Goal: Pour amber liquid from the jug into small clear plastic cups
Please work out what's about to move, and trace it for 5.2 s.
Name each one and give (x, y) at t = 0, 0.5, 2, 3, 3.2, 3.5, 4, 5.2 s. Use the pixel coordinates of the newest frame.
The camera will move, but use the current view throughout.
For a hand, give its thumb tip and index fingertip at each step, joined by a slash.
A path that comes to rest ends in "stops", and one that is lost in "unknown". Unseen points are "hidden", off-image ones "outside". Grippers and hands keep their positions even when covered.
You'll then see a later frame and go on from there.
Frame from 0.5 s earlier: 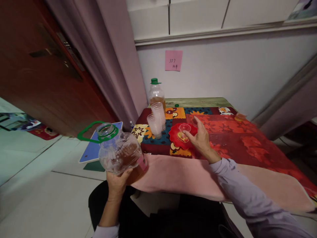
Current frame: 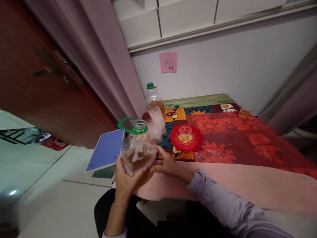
large clear jug with green handle: (139, 151) (157, 144) (159, 143) stops
left hand: (145, 165)/(126, 152) (160, 159)/(142, 142) (156, 159)/(142, 143) (154, 157)/(143, 142) (155, 157)/(144, 142) (155, 157)/(144, 140) stops
right hand: (150, 173)/(149, 147) (159, 161)/(155, 151) (161, 156)/(157, 145) (161, 155)/(156, 148) (161, 154)/(157, 147) (161, 154)/(157, 147) stops

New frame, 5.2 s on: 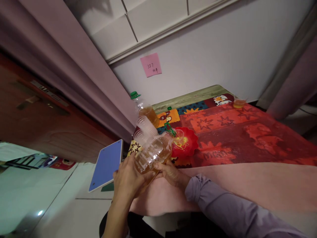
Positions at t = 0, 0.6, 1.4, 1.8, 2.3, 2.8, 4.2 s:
large clear jug with green handle: (154, 154) (153, 155) (154, 155) (154, 155) (154, 155) (151, 155) (125, 177)
right hand: (154, 166)/(151, 159) (154, 166)/(151, 159) (154, 166)/(151, 160) (154, 166)/(151, 160) (154, 166)/(152, 158) (150, 171)/(151, 157) (176, 138)/(180, 126)

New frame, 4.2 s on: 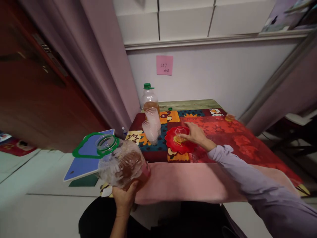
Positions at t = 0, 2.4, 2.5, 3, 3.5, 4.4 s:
large clear jug with green handle: (123, 164) (119, 169) (120, 169) (127, 164) stops
small clear plastic cup: (180, 136) (221, 116) stops
small clear plastic cup: hidden hidden hidden (148, 130) (149, 129) (181, 136)
left hand: (135, 176)/(129, 175) (131, 179)/(125, 179) (134, 179)/(128, 179) (136, 180)/(127, 173) (138, 181)/(125, 171) (137, 178)/(123, 170)
right hand: (178, 134)/(182, 125) (211, 97)/(212, 95) (196, 107)/(195, 107) (151, 130)/(147, 128) (153, 130)/(152, 131) (184, 137)/(184, 138)

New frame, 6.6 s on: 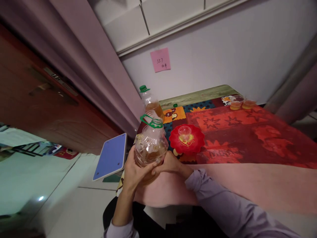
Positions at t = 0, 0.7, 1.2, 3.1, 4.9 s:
large clear jug with green handle: (151, 147) (155, 147) (158, 148) (159, 146) (160, 147)
left hand: (155, 161)/(139, 145) (159, 158)/(147, 140) (161, 155)/(148, 136) (162, 152)/(150, 134) (162, 151)/(152, 130)
right hand: (149, 175)/(149, 159) (149, 170)/(148, 152) (152, 164)/(151, 148) unknown

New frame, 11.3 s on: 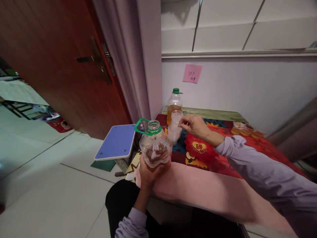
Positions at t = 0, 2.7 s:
large clear jug with green handle: (156, 148) (172, 144)
small clear plastic cup: (175, 128) (206, 141)
left hand: (163, 164)/(149, 153) (181, 158)/(162, 141)
right hand: (180, 125)/(181, 125) (170, 167)/(170, 152)

